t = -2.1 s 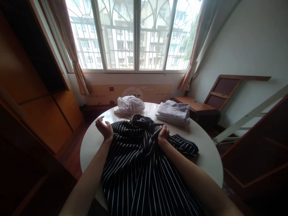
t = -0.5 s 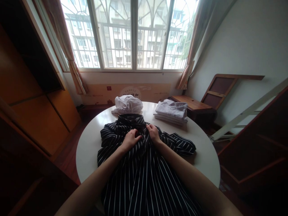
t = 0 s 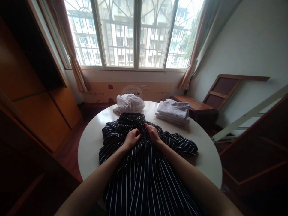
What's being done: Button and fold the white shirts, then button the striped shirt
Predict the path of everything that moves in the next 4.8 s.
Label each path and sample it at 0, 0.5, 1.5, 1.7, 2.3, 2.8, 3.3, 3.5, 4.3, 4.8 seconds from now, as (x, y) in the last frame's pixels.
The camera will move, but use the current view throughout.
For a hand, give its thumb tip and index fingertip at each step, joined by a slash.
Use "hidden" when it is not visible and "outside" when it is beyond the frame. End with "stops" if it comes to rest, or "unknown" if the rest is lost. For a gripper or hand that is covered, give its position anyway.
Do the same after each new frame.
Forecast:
right hand: (146, 124)/(148, 132) (143, 128)/(144, 131) (140, 132)/(143, 134) (140, 132)/(143, 134) (142, 129)/(144, 132) (142, 131)/(144, 133) (142, 129)/(143, 132) (141, 130)/(142, 132) (142, 132)/(141, 132) (141, 133)/(141, 132)

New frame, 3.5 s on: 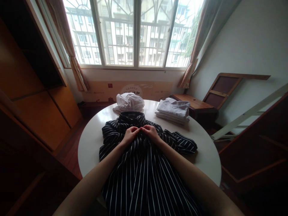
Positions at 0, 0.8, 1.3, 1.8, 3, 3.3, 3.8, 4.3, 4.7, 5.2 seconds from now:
left hand: (141, 129)/(139, 131) (141, 130)/(139, 131) (140, 130)/(138, 130) (133, 123)/(133, 120) (136, 109)/(134, 112) (141, 121)/(140, 122) (147, 136)/(146, 135) (146, 135)/(146, 134) stops
right hand: (141, 128)/(142, 131) (141, 131)/(140, 130) (141, 131)/(140, 131) (141, 137)/(141, 137) (154, 135)/(154, 134) (152, 132)/(153, 133) (151, 135)/(150, 135) (149, 136)/(148, 136) stops

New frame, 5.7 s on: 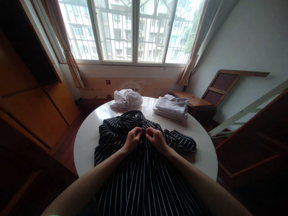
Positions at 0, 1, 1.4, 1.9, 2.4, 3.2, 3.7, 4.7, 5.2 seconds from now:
black shirt with white stripes: (143, 163) (142, 162) (142, 163) (143, 163) (143, 163) (143, 163) (143, 163) (141, 161) (130, 151)
left hand: (143, 132)/(143, 132) (141, 133)/(141, 135) (141, 133)/(139, 135) (144, 131)/(142, 136) (144, 133)/(145, 133) (143, 133)/(142, 134) (142, 133)/(144, 133) (113, 127)/(117, 127) (87, 104)/(88, 106)
right hand: (146, 134)/(145, 134) (147, 132)/(146, 133) (147, 132)/(146, 133) (147, 133)/(145, 134) (147, 132)/(146, 133) (145, 134)/(144, 132) (146, 133)/(146, 133) (155, 131)/(157, 132) (187, 105)/(189, 106)

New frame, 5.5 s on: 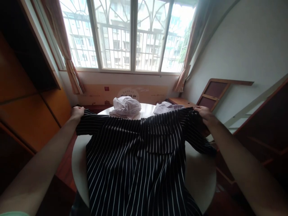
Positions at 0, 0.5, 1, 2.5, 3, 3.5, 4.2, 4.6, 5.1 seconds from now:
black shirt with white stripes: (139, 161) (145, 156) (147, 157) stops
left hand: (84, 109)/(84, 111) (92, 97)/(89, 98) (122, 139)/(121, 137) (121, 127)/(120, 126) (137, 138)/(137, 133) (139, 136)/(138, 131) (137, 135)/(139, 134) stops

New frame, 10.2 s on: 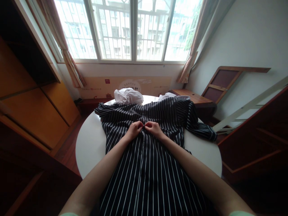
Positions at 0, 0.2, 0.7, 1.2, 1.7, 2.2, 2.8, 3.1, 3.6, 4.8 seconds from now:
left hand: (142, 127)/(143, 128) (142, 127)/(143, 128) (143, 127)/(143, 128) (142, 127)/(143, 128) (142, 128)/(142, 129) (143, 127)/(143, 128) (142, 127)/(142, 126) (142, 127)/(142, 125) (140, 125)/(142, 123) (143, 124)/(143, 121)
right hand: (145, 127)/(144, 127) (145, 127)/(144, 127) (145, 127)/(145, 128) (146, 127)/(145, 127) (145, 128)/(145, 128) (145, 128)/(146, 128) (146, 125)/(145, 126) (144, 127)/(145, 126) (147, 123)/(147, 124) (146, 134)/(146, 135)

